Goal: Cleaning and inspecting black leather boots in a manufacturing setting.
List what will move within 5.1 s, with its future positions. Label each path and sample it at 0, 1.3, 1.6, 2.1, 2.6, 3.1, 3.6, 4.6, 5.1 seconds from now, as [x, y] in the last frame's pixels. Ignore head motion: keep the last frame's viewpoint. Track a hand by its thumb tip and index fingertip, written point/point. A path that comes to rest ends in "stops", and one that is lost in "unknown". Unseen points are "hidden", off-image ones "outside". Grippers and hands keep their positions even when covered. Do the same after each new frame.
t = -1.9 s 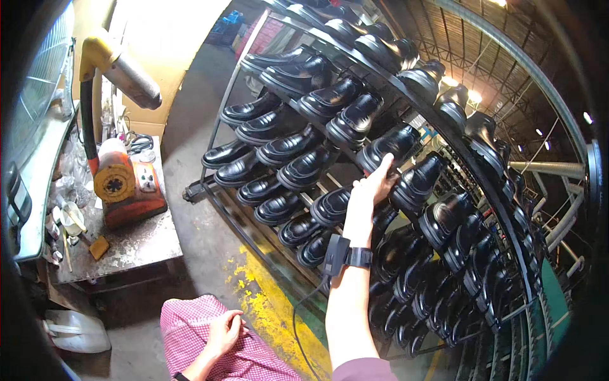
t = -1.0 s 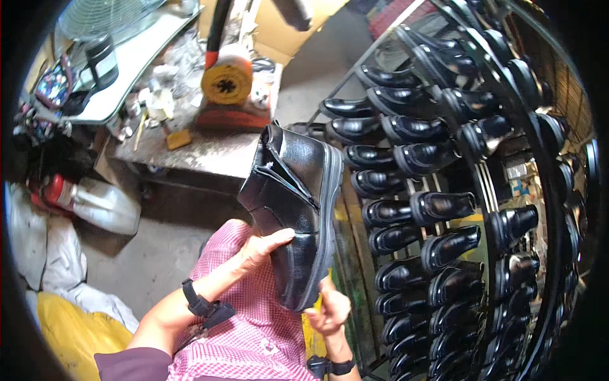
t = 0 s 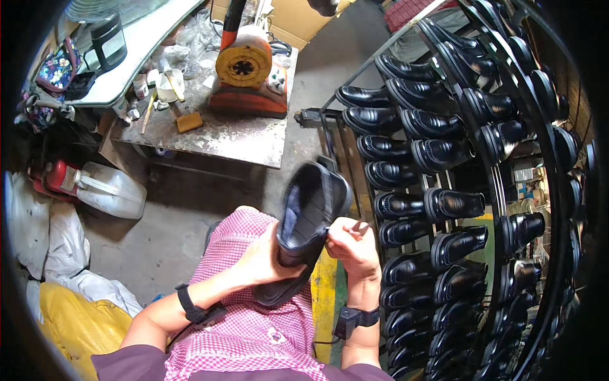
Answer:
black leather boot: [304, 227] [321, 243] [311, 236] [307, 185] [344, 106] [359, 62] [379, 155] [516, 179] [529, 182]
small metal thread snips: [359, 228] [374, 248] [428, 229] [346, 225] [370, 219] [393, 213] [414, 207] [544, 190] [509, 182]
left hand: [300, 269]/[288, 223] [306, 281]/[321, 237] [298, 266]/[298, 218] [310, 197]/[290, 167] [261, 200]/[268, 201] [261, 205]/[266, 202] [253, 201]/[260, 200] [266, 210]/[273, 207] [260, 212]/[266, 209]
right hand: [332, 231]/[334, 241] [375, 255]/[387, 248] [418, 238]/[421, 234] [317, 226]/[334, 205] [350, 128]/[375, 120] [360, 74]/[381, 70] [387, 195]/[401, 179] [538, 193]/[535, 199] [500, 191]/[518, 184]

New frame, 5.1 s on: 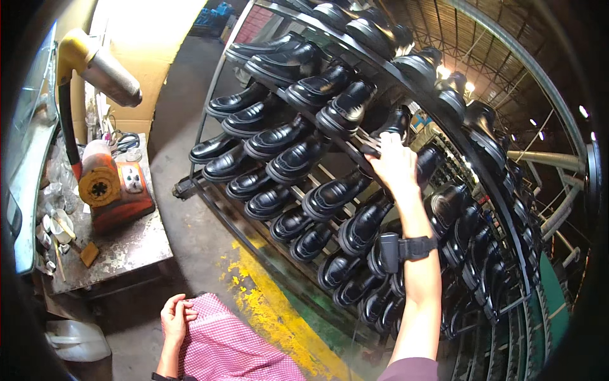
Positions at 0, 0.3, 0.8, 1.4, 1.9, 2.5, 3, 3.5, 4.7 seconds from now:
black leather boot: [392, 129] [401, 138] [388, 138] stops
black leather boot: [346, 107] [346, 107] [346, 107] [374, 97] [245, 242] [199, 304] [204, 315] [199, 316] [195, 194]
small metal thread snips: [371, 142] [366, 130] [346, 135] [367, 124] [301, 355] [211, 306] [213, 315] [277, 268] hidden
left hand: [180, 301]/[183, 296] [184, 302]/[188, 296] [182, 303]/[186, 297] [184, 302]/[188, 297] [191, 271]/[216, 259] [198, 322]/[167, 298] [212, 337]/[173, 305] [172, 326]/[186, 314] [180, 304]/[184, 296]
right hand: [367, 156]/[382, 138] [362, 136]/[381, 127] [334, 139]/[358, 114] [363, 119]/[387, 103] [275, 329]/[295, 304] [205, 313]/[197, 295] [213, 314]/[212, 308] [259, 263]/[257, 254] [229, 246]/[230, 234]

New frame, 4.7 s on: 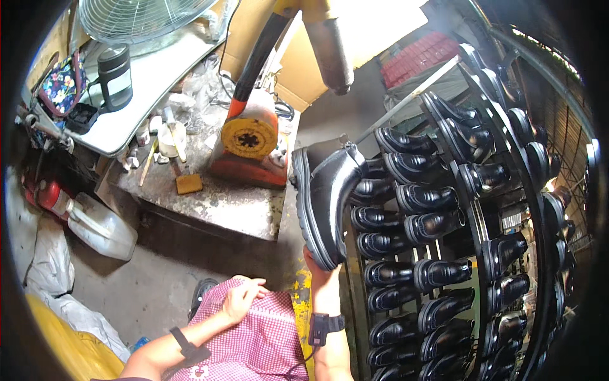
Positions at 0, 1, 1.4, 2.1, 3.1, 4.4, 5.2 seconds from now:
black leather boot: [325, 198] [325, 145] [326, 169] [484, 243] [500, 206] [495, 212] [495, 212]
small metal thread snips: hidden hidden hidden [503, 290] [515, 203] [473, 198] [466, 214]
right hand: [328, 263]/[332, 251] [336, 199]/[327, 190] [311, 211]/[313, 201] [493, 268]/[491, 262] [487, 209]/[503, 199] [472, 183]/[463, 184] [463, 187]/[451, 196]

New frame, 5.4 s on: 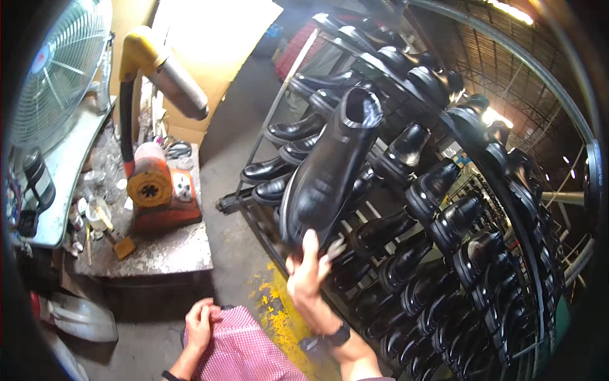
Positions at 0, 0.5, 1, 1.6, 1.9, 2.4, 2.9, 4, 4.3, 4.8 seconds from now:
black leather boot: [328, 171] [192, 304] [200, 326] [216, 326] [213, 310] [210, 287] [285, 277] [275, 274] [230, 288] [223, 294]
small metal thread snips: [334, 251] [288, 285] [244, 313] [313, 288] [287, 324] hidden hidden hidden hidden hidden
left hand: [208, 306]/[212, 300] [208, 326]/[184, 299] [217, 351]/[187, 319] [227, 351]/[208, 322] [227, 337]/[201, 306] [235, 310]/[206, 285] [197, 318]/[211, 300] [171, 323]/[179, 305] [210, 279]/[178, 235] [203, 285]/[173, 250]
right hand: [309, 234]/[318, 230] [247, 336]/[250, 319] [227, 326]/[232, 325] [296, 287]/[286, 301] [271, 324]/[264, 319] [238, 340]/[264, 303] [298, 321]/[288, 310] [307, 332]/[290, 319] [294, 329]/[272, 315] [282, 332]/[262, 322]

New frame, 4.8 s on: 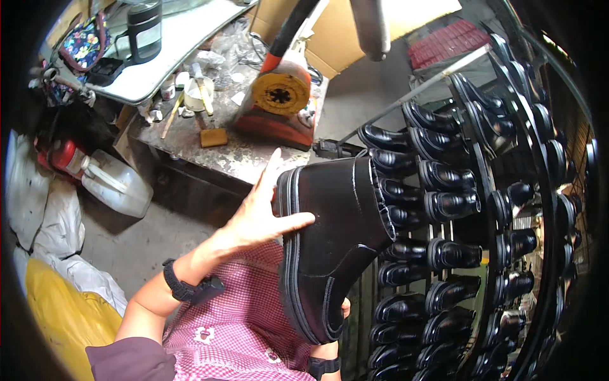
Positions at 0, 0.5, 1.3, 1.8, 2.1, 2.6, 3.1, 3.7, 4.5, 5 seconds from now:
black leather boot: [330, 240] [194, 213] [173, 234] [156, 221] [148, 219] [150, 221] [149, 225] [160, 231] [196, 239] [356, 254]
small metal thread snips: hidden [286, 181] hidden hidden hidden [248, 164] [243, 174] [254, 115] [283, 218] [402, 236]
brush with yellow wooden handle: [203, 93] [203, 93] [211, 84] [224, 91] [202, 149] [172, 181] [168, 192] [216, 93] [210, 94] [210, 94]
left hand: [307, 219]/[284, 167] [172, 218]/[196, 222] [158, 236]/[175, 238] [141, 222]/[160, 222] [135, 221]/[153, 221] [136, 227]/[152, 224] [137, 228]/[151, 224] [138, 230]/[158, 230] [169, 216]/[187, 222] [313, 216]/[336, 232]
right hand: [335, 298]/[320, 279] [259, 181]/[260, 172] [233, 98]/[234, 92] [253, 107]/[250, 106] [253, 157]/[246, 154] [227, 179]/[223, 176] [225, 179]/[221, 179] [230, 116]/[230, 114] [256, 230]/[262, 203] [345, 316]/[321, 302]

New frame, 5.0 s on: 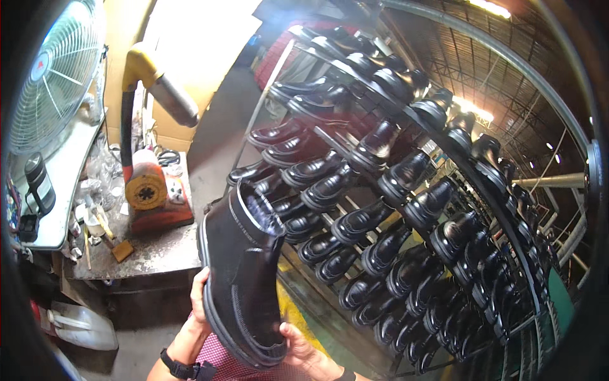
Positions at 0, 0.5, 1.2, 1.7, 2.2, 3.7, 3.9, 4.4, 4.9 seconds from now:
black leather boot: [243, 274] [332, 148] [339, 124] stops
black leather boot: [319, 103] [319, 103] [319, 103] [319, 103] [295, 87] [248, 276] [244, 286] [235, 296] [218, 298]
small metal thread snips: [267, 241] [362, 185] [354, 148] [331, 147] hidden [314, 305] [312, 312] [312, 311] [299, 325]
left hand: [202, 268]/[227, 268] [268, 316]/[272, 314] [274, 327]/[275, 324] [270, 321]/[270, 319] [278, 112]/[284, 95] [234, 280]/[227, 268] [233, 286]/[231, 289] [212, 272]/[214, 285] [232, 311]/[197, 287]
right hand: [281, 322]/[258, 323] [340, 176]/[337, 166] [343, 132]/[343, 136] [323, 135]/[332, 132] [280, 87]/[279, 97] [308, 325]/[292, 307] [306, 330]/[291, 313] [302, 326]/[292, 319] [284, 339]/[278, 320]

